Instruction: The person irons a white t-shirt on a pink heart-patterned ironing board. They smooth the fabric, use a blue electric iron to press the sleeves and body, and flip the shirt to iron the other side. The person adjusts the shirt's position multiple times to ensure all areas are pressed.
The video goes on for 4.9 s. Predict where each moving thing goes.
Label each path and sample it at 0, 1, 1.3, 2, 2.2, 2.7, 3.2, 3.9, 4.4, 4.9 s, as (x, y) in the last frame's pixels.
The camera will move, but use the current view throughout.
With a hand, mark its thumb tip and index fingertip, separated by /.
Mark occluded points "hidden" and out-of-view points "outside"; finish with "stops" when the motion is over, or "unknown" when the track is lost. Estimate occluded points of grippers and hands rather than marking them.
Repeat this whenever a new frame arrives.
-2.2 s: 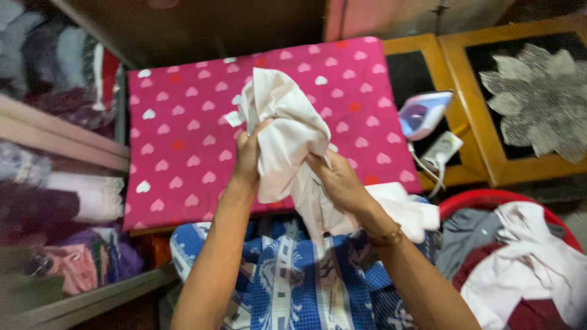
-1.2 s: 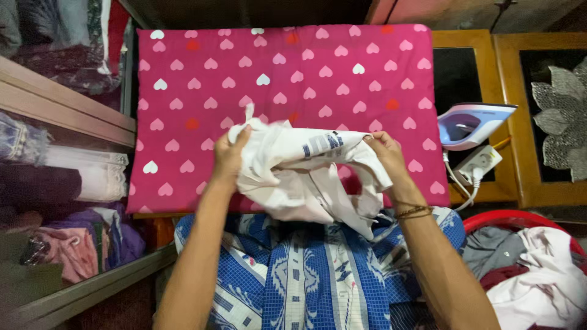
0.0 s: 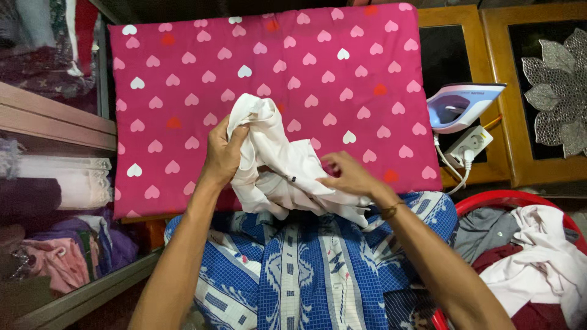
white printed t-shirt: (280, 170) (282, 131) (284, 125) (284, 131) (282, 141) (292, 149) (272, 142) (291, 142) (291, 142) (285, 137)
blue and white electric iron: (460, 106) (460, 106) (460, 106) (460, 106) (460, 106) (460, 106) (460, 106) (460, 106) (465, 103) (340, 139)
left hand: (245, 125)/(254, 115) (271, 111)/(252, 91) (294, 155)/(285, 138) (283, 162)/(282, 153) (284, 177)/(276, 165) (293, 103)/(303, 87) (316, 106)/(308, 85) (422, 150)/(439, 127) (369, 155)/(371, 130) (301, 151)/(283, 127)
right hand: (321, 181)/(323, 165) (347, 121)/(356, 105) (340, 150)/(338, 138) (339, 157)/(342, 148) (336, 167)/(343, 161) (362, 122)/(367, 117) (361, 129)/(371, 120) (451, 139)/(468, 134) (442, 124)/(452, 116) (340, 131)/(336, 116)

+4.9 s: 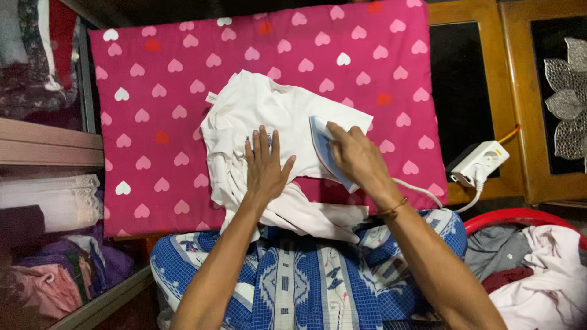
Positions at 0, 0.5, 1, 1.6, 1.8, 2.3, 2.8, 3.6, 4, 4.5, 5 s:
blue and white electric iron: (334, 151) (319, 133) (317, 132) (307, 150) (306, 174) (308, 172) (354, 154) (340, 166) (363, 144) (316, 124) (310, 126)
left hand: (294, 157)/(274, 130) (292, 158)/(273, 132) (290, 155)/(277, 132) (291, 174)/(275, 149) (280, 170)/(270, 148) (283, 170)/(276, 148) (295, 175)/(278, 149) (309, 173)/(296, 144) (305, 169)/(292, 140) (296, 167)/(285, 138) (288, 160)/(284, 137)
right hand: (334, 142)/(330, 123) (317, 115)/(315, 100) (316, 120)/(314, 100) (304, 143)/(303, 123) (303, 171)/(302, 149) (305, 167)/(304, 146) (355, 142)/(357, 122) (344, 157)/(343, 138) (360, 130)/(359, 116) (314, 108)/(312, 94) (310, 111)/(309, 91)

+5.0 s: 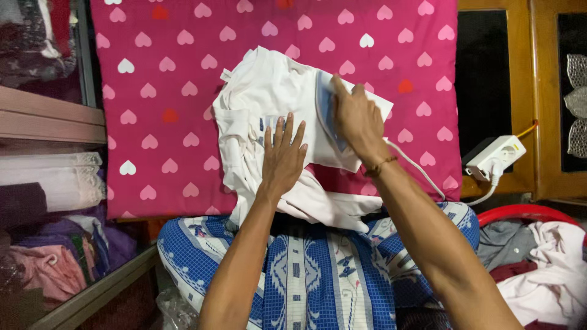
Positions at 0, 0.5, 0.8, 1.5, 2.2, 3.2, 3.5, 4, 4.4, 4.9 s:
blue and white electric iron: (334, 112) (380, 129) (374, 140) (337, 138) (329, 146) (326, 160) (335, 152) (361, 152) (362, 157) (379, 139)
left hand: (306, 147)/(302, 122) (317, 155)/(302, 120) (316, 159)/(300, 120) (308, 151)/(300, 123) (300, 146)/(300, 122) (296, 144)/(299, 122) (306, 149)/(300, 126) (327, 167)/(326, 138) stops
right hand: (336, 95)/(335, 74) (384, 116)/(385, 98) (375, 125)/(376, 106) (338, 129)/(337, 106) (327, 136)/(328, 115) (321, 156)/(324, 132) (334, 143)/(337, 119) (363, 143)/(365, 121) (367, 146)/(369, 125) (383, 122)/(384, 107)

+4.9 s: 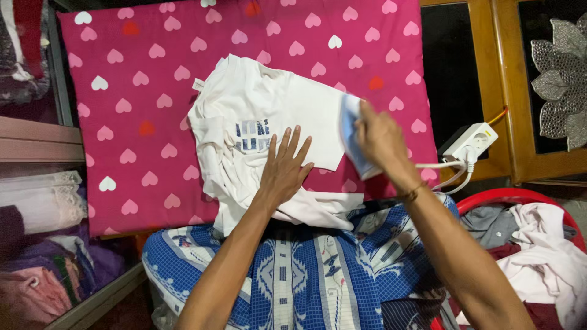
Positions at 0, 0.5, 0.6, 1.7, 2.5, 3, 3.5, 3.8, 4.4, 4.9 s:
blue and white electric iron: (359, 136) (330, 111) (322, 122) (309, 132) (354, 148) (359, 137) (352, 115) (326, 129) (310, 131) (307, 148)
left hand: (312, 165)/(310, 137) (297, 153)/(287, 125) (295, 154)/(282, 123) (279, 149)/(281, 126) (301, 154)/(286, 127) (330, 179)/(328, 150) (308, 162)/(304, 137) (295, 156)/(290, 129) (292, 152)/(285, 129) (280, 148)/(283, 130)
right hand: (361, 118)/(361, 104) (327, 96)/(326, 79) (321, 108)/(319, 88) (307, 120)/(308, 94) (355, 137)/(358, 116) (360, 123)/(366, 104) (353, 97)/(357, 77) (326, 117)/(326, 95) (310, 120)/(309, 97) (303, 139)/(304, 115)

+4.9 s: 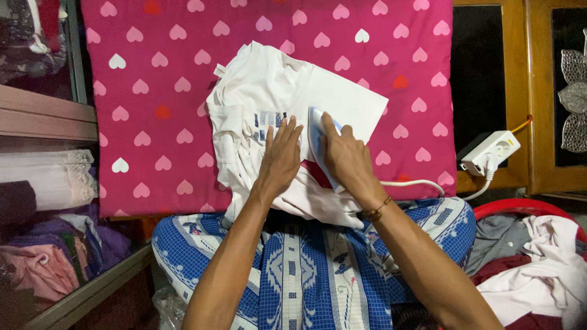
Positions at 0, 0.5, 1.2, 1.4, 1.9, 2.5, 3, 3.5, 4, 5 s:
white printed t-shirt: (282, 123) (287, 125) (286, 128) (285, 128) (284, 128) (287, 127) (281, 136) (281, 136) (285, 131) (283, 130)
blue and white electric iron: (326, 146) (329, 142) (325, 158) (325, 145) (325, 154) (353, 150) (361, 160) (378, 154) (362, 154) (334, 112)
left hand: (296, 144)/(300, 126) (299, 163)/(301, 132) (298, 164)/(298, 135) (297, 164)/(297, 135) (299, 163)/(295, 135) (298, 161)/(297, 135) (329, 178)/(329, 149) (338, 184)/(349, 162) (328, 171)/(331, 147) (303, 164)/(298, 138)
right hand: (323, 137)/(325, 113) (328, 132)/(331, 107) (323, 150)/(330, 126) (326, 132)/(333, 108) (324, 144)/(328, 119) (355, 140)/(354, 115) (369, 152)/(363, 125) (380, 144)/(386, 120) (365, 146)/(364, 126) (332, 95)/(333, 72)

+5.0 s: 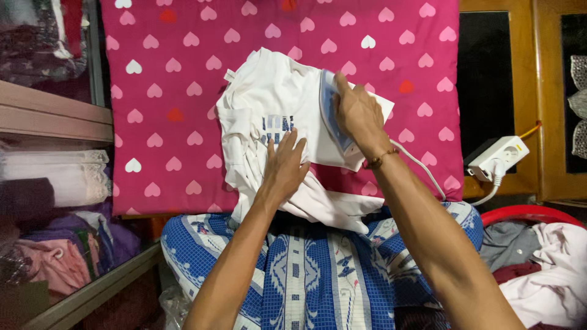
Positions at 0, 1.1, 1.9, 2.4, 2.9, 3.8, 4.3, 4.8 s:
blue and white electric iron: (338, 113) (329, 138) (375, 152) (387, 132) (371, 115) (330, 157) (329, 159) (371, 129)
left hand: (308, 164)/(303, 138) (303, 162)/(301, 138) (334, 173)/(338, 147) (339, 176)/(344, 149) (327, 175)/(331, 149) (302, 169)/(301, 144) (300, 157)/(301, 148) (307, 165)/(305, 143)
right hand: (337, 96)/(338, 74) (330, 130)/(337, 101) (378, 141)/(384, 118) (391, 118)/(398, 95) (367, 102)/(365, 83) (328, 153)/(328, 128) (323, 148)/(330, 126) (378, 115)/(380, 89)

